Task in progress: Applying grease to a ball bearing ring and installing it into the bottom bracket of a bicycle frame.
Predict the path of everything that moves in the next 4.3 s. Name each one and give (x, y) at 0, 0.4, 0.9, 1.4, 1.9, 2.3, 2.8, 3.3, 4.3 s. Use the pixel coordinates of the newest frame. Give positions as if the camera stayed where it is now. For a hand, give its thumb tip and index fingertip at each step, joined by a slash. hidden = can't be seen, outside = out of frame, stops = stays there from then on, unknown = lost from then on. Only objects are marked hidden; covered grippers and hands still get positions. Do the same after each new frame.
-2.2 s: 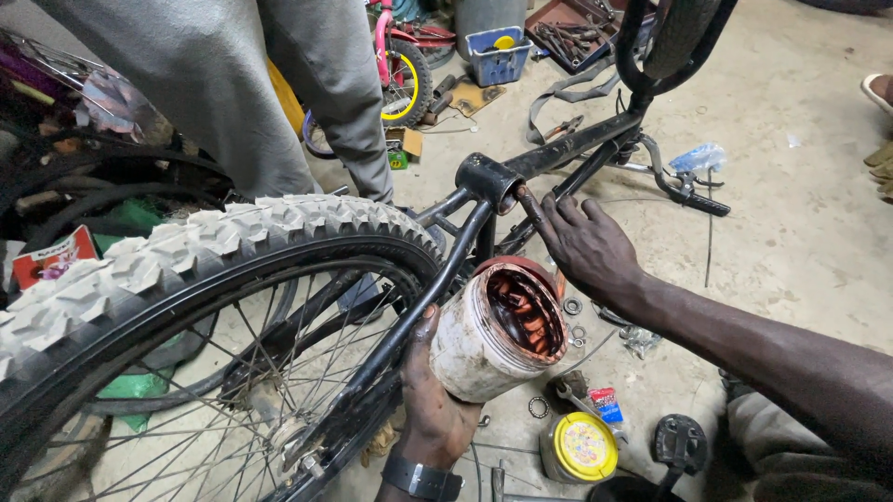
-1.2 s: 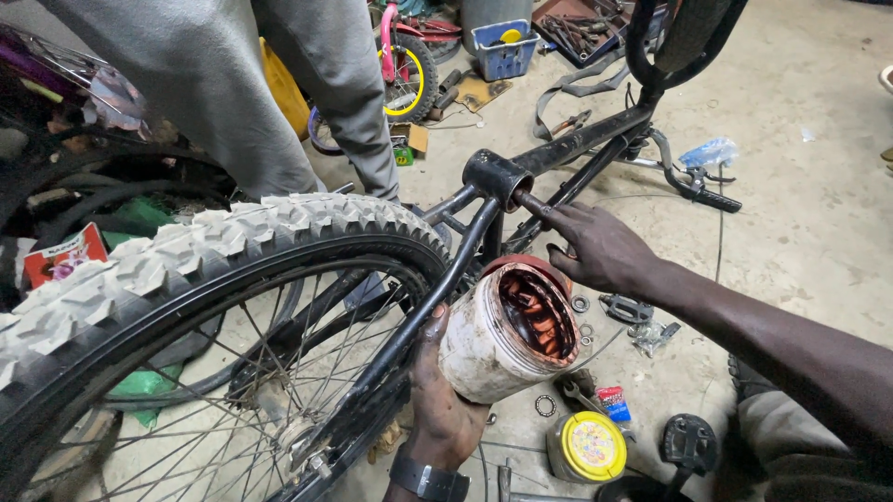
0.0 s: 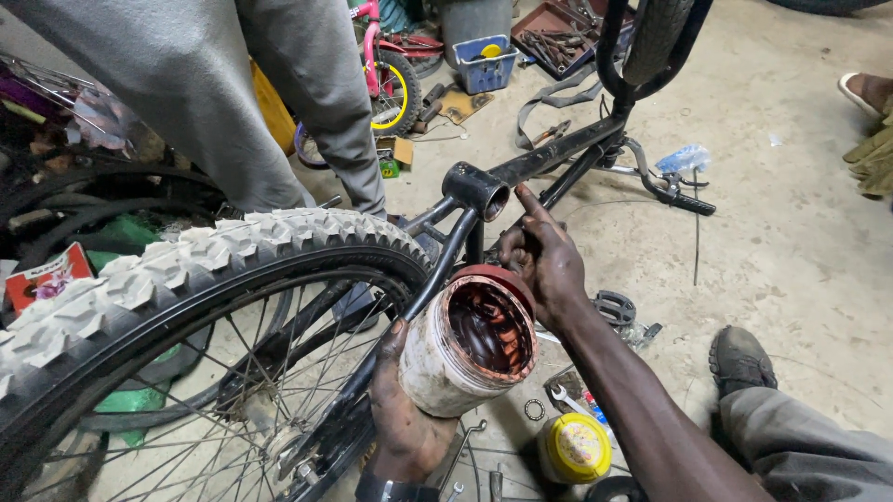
left hand: (396, 335)/(433, 305) (399, 338)/(437, 307) (399, 341)/(431, 310) (401, 331)/(434, 305) (416, 330)/(434, 307) (420, 325)/(440, 311) (407, 341)/(418, 314) stops
right hand: (534, 222)/(521, 189) (515, 235)/(510, 184) (545, 216)/(550, 166) (570, 300)/(516, 286) (561, 326)/(499, 286) (546, 339)/(516, 304) (557, 228)/(522, 204) (535, 211)/(513, 192) (540, 226)/(520, 198)

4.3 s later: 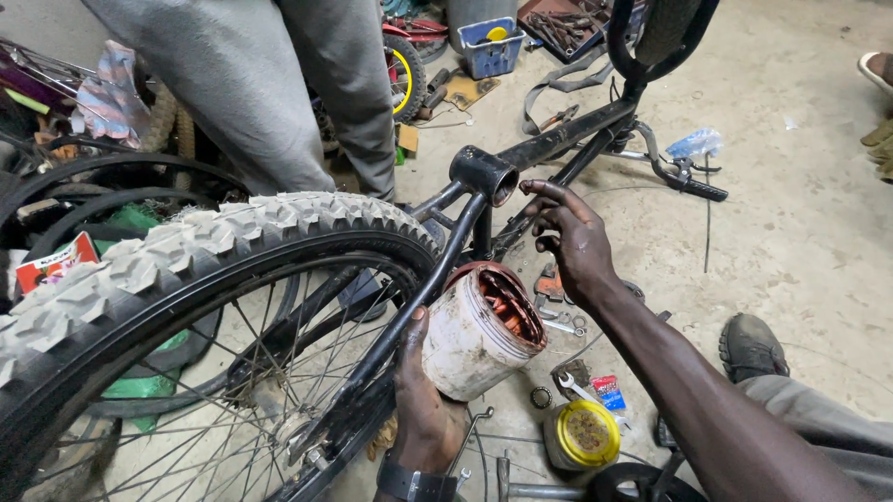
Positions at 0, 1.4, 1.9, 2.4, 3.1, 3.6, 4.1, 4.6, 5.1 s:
right hand: (549, 212)/(528, 183) (520, 213)/(520, 168) (552, 178)/(512, 185) (563, 149)/(523, 169) (553, 152)/(523, 167) (519, 198)/(493, 189) (568, 219)/(533, 192) (559, 201)/(525, 168) (556, 221)/(522, 191)

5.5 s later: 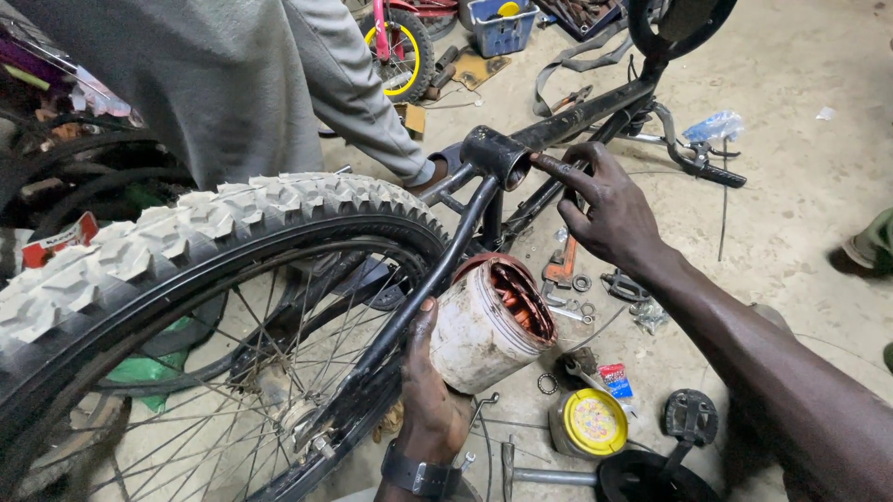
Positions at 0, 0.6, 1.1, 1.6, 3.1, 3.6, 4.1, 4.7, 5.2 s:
white grease jar with red lid: (490, 326) (490, 325) (491, 326) (490, 325) (516, 320) (510, 320) (502, 313) (511, 313) (513, 313)
left hand: (426, 322)/(435, 299) (424, 320)/(437, 296) (425, 321)/(439, 296) (425, 319)/(437, 294) (455, 304)/(471, 287) (462, 287)/(483, 292) (456, 283)/(475, 284) (456, 290)/(470, 280) (450, 300)/(483, 277)
right hand: (571, 204)/(539, 166) (563, 212)/(528, 169) (549, 219)/(527, 175) (550, 212)/(518, 183) (636, 362)/(575, 314) (633, 356)/(612, 340) (630, 332)/(595, 284) (626, 333)/(577, 291) (633, 321)/(592, 303)

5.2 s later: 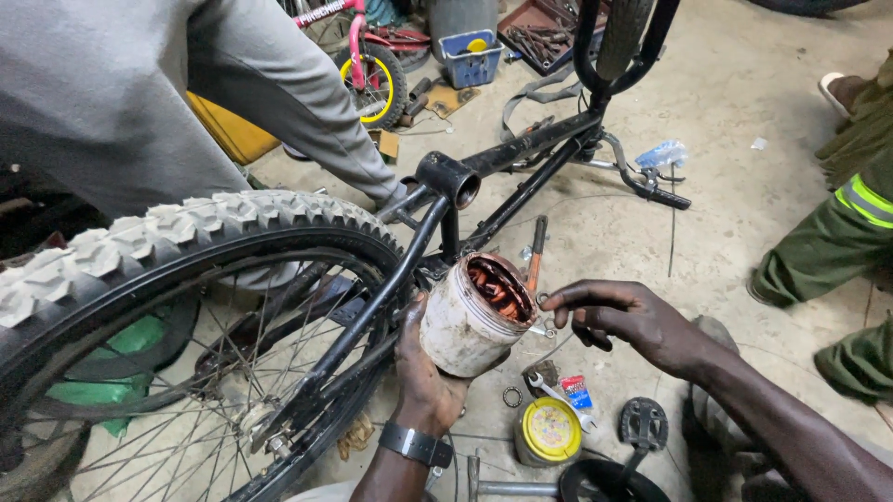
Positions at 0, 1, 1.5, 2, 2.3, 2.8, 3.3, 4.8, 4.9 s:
white grease jar with red lid: (476, 315) (482, 319) (489, 291) (469, 253) (454, 204) (439, 80) (387, 11) (307, 85) (322, 112)
left hand: (417, 303)/(449, 285) (422, 310)/(458, 285) (427, 291)/(456, 267) (414, 267)/(434, 242) (398, 224)/(423, 208) (369, 96)/(428, 112) outside/(382, 11) (266, 59)/(296, 81) (267, 93)/(296, 109)
right hand: (579, 317)/(545, 303) (577, 323)/(536, 295) (573, 293)/(543, 263) (522, 290)/(479, 208) (487, 205)/(453, 138) (456, 4)/outside outside (387, 82)/(381, 87) (392, 40)/(384, 44)

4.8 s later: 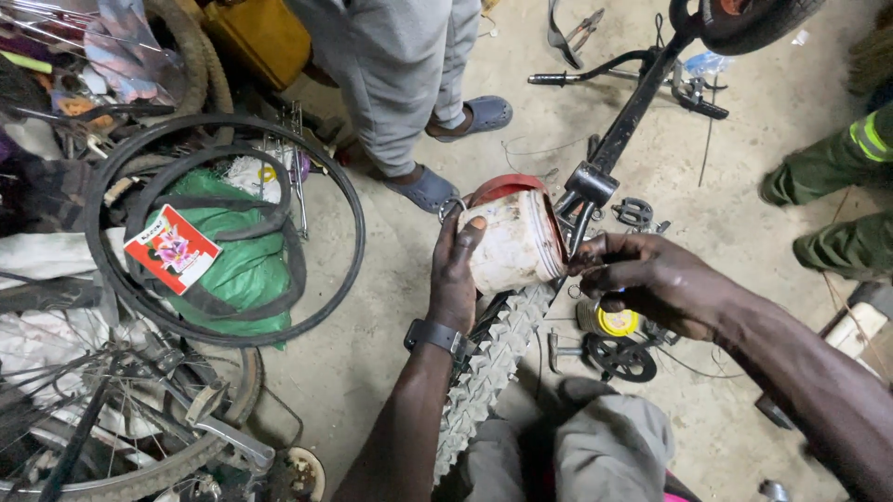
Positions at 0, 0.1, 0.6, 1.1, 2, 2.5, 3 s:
white grease jar with red lid: (511, 237) (512, 245) (526, 255) (511, 256) (487, 225) (492, 184) (432, 177)
left hand: (484, 226)/(478, 199) (468, 233)/(469, 212) (472, 234)/(492, 224) (457, 230)/(475, 227) (457, 178)/(478, 188) (465, 141)/(480, 152) (422, 125)/(442, 140)
right hand: (607, 289)/(585, 264) (628, 281)/(602, 245) (623, 265)/(612, 227) (598, 262)/(639, 222) (564, 268)/(590, 236) (515, 258)/(552, 230) (481, 240)/(505, 223)

